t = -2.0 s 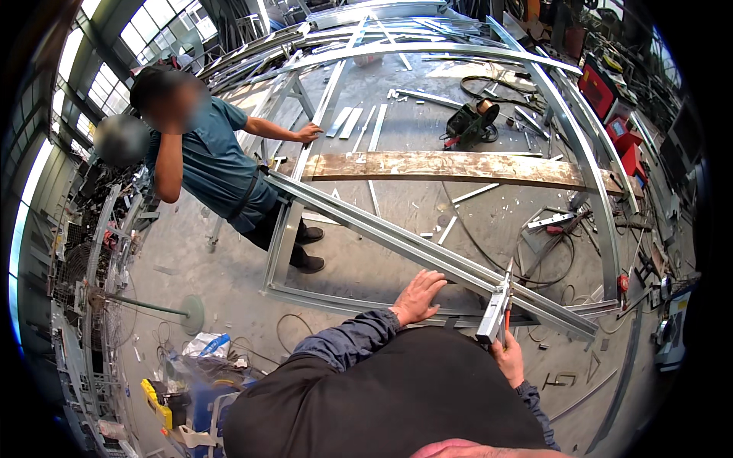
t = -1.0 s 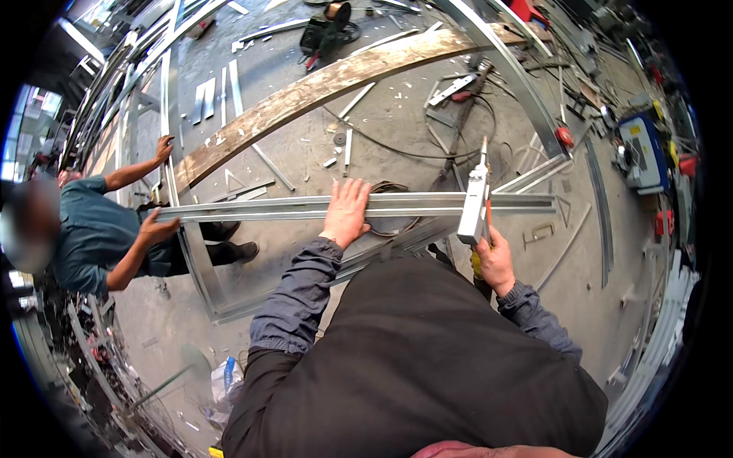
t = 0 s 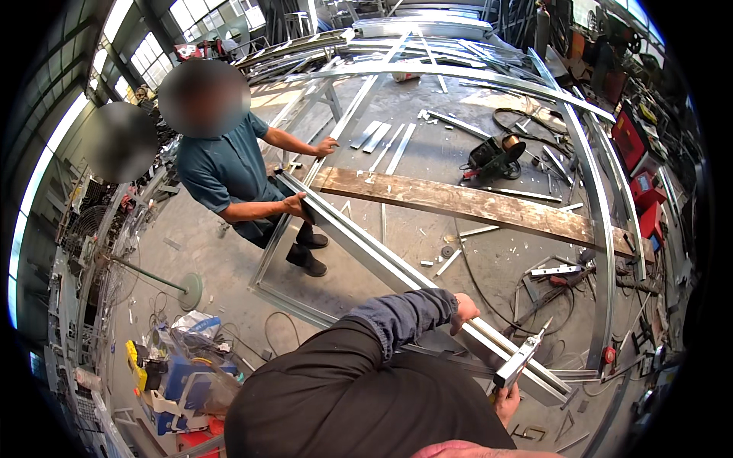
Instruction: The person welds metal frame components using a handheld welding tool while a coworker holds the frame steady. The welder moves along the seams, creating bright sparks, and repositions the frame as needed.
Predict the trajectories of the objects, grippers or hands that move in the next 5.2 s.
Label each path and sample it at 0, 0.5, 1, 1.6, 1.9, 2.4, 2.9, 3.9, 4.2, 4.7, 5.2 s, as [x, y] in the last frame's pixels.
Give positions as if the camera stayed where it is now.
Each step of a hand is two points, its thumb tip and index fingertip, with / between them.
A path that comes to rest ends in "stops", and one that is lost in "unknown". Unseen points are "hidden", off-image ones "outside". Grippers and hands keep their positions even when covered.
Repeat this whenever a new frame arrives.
handheld laser welding gun: [515, 363] [515, 375] [485, 367] [484, 362] [480, 360] [487, 365] [504, 363] [374, 226] [293, 191] [272, 194] [274, 192]
long steel channel beam: [418, 286] [413, 297] [442, 335] [438, 329] [436, 324] [447, 320] [433, 299] [378, 252] [338, 225] [342, 220] [350, 225]
left hand: [449, 333]/[469, 319] [438, 340]/[454, 331] [437, 336]/[447, 324] [418, 325]/[451, 315] [416, 322]/[453, 314] [426, 313]/[458, 307] [450, 316]/[451, 308] [374, 266]/[379, 237] [369, 253]/[372, 228] [372, 252]/[376, 236] [363, 243]/[364, 235]
right hand: [505, 384]/[501, 380] [498, 395]/[498, 388] [476, 388]/[483, 384] [472, 384]/[476, 381] [470, 383]/[475, 379] [476, 387]/[481, 382] [492, 384]/[500, 368] [376, 243]/[377, 241] [293, 194]/[298, 200] [276, 196]/[284, 206] [275, 195]/[283, 206]

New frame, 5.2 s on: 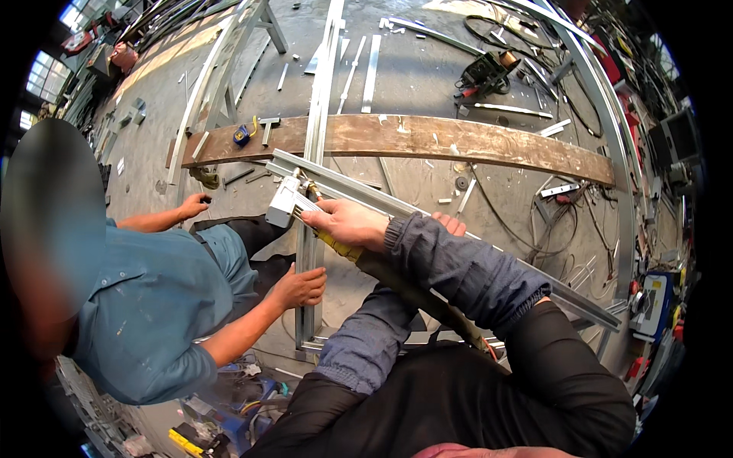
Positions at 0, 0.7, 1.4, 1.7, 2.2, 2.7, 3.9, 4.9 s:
handheld laser welding gun: [290, 204] [288, 204] [291, 206] [292, 207] [294, 208] [295, 208] [365, 200] [350, 144]
long steel channel beam: [426, 218] [462, 238] [461, 238] [461, 239] [461, 238] [462, 238] [451, 251] [430, 242]
left hand: [463, 246]/[460, 233] [461, 251]/[459, 228] [459, 251]/[458, 227] [459, 250]/[458, 226] [460, 250]/[458, 226] [456, 250]/[457, 224] [457, 251]/[458, 224] [430, 255]/[437, 228]
right hand: [303, 216]/[312, 220] [301, 213]/[312, 220] [304, 215]/[317, 222] [304, 216]/[317, 223] [307, 217]/[320, 225] [309, 220]/[320, 225] [384, 213]/[375, 219] [368, 151]/[360, 174]

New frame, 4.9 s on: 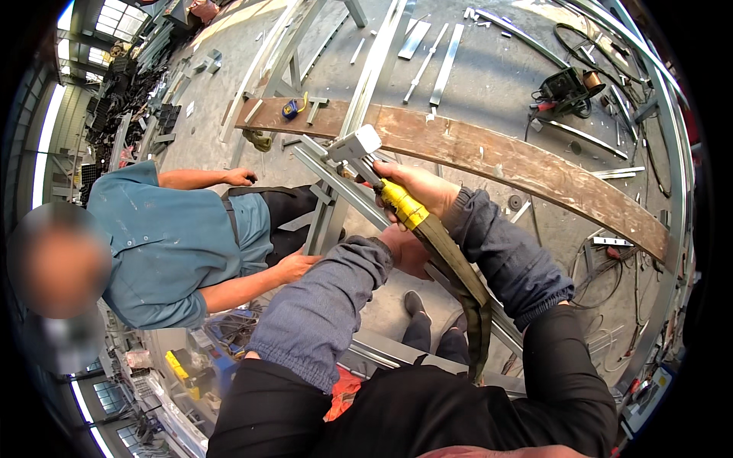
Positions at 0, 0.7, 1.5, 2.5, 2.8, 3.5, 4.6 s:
long steel channel beam: [435, 267] [375, 219] [372, 217] [370, 213] [371, 214] [373, 214] [433, 267]

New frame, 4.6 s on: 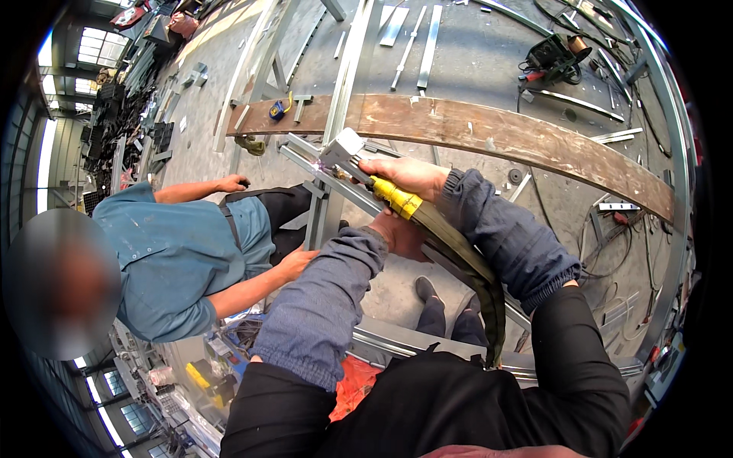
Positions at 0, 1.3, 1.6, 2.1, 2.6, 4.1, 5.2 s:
handheld laser welding gun: [346, 153] [442, 327] [434, 309] [428, 306] [431, 309] [440, 315] [507, 334]
long steel channel beam: [433, 250] [499, 308] [504, 312] [499, 305] [498, 305] [475, 284] [475, 284]
left hand: [430, 262]/[440, 230] [400, 225]/[405, 193] [401, 225]/[407, 193] [401, 224]/[405, 192] [401, 224]/[406, 191] [379, 357]/[376, 354] [370, 325]/[371, 333]
right hand: [359, 163]/[355, 182] [451, 358]/[453, 337] [440, 339]/[442, 318] [435, 337]/[439, 317] [440, 338]/[443, 321] [449, 344]/[452, 328] [527, 367]/[510, 352]

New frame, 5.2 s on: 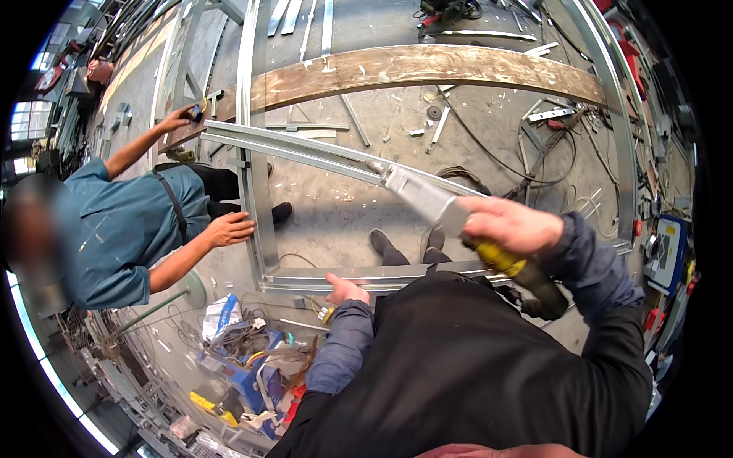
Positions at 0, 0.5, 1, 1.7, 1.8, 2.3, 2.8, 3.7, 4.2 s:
handheld laser welding gun: [431, 200] [411, 142] [414, 140] [411, 140] [411, 140] [411, 142] [412, 143] [416, 145] [418, 148]
right hand: [467, 225]/[447, 224] [432, 144]/[425, 174] [436, 139]/[433, 172] [432, 141]/[424, 173] [433, 141]/[426, 173] [432, 143]/[422, 174] [435, 144]/[426, 176] stops

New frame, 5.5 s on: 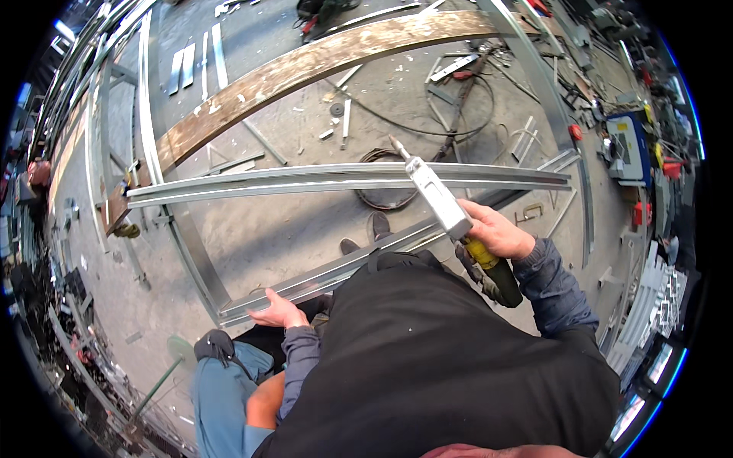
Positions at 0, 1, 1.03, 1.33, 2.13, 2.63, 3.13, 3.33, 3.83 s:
handheld laser welding gun: [440, 199] [456, 221] [455, 220] [451, 217] [455, 217] [456, 216] [459, 217] [460, 216] [467, 216]
long steel channel beam: [361, 176] [404, 178] [403, 177] [399, 177] [395, 177] [404, 177] stops
left hand: [269, 285]/[253, 296] [359, 190]/[353, 161] [359, 190]/[353, 160] [361, 191]/[355, 162] [360, 192]/[354, 161] [357, 196]/[344, 154] [359, 264]/[343, 250] [370, 269]/[350, 252] [380, 269]/[352, 247]
right hand: [458, 226]/[440, 206] [482, 233]/[465, 222] [480, 232]/[463, 221] [476, 227]/[462, 220] [480, 227]/[465, 219] [480, 227]/[464, 217] [483, 227]/[470, 223] [484, 227]/[470, 222] [492, 227]/[474, 220]

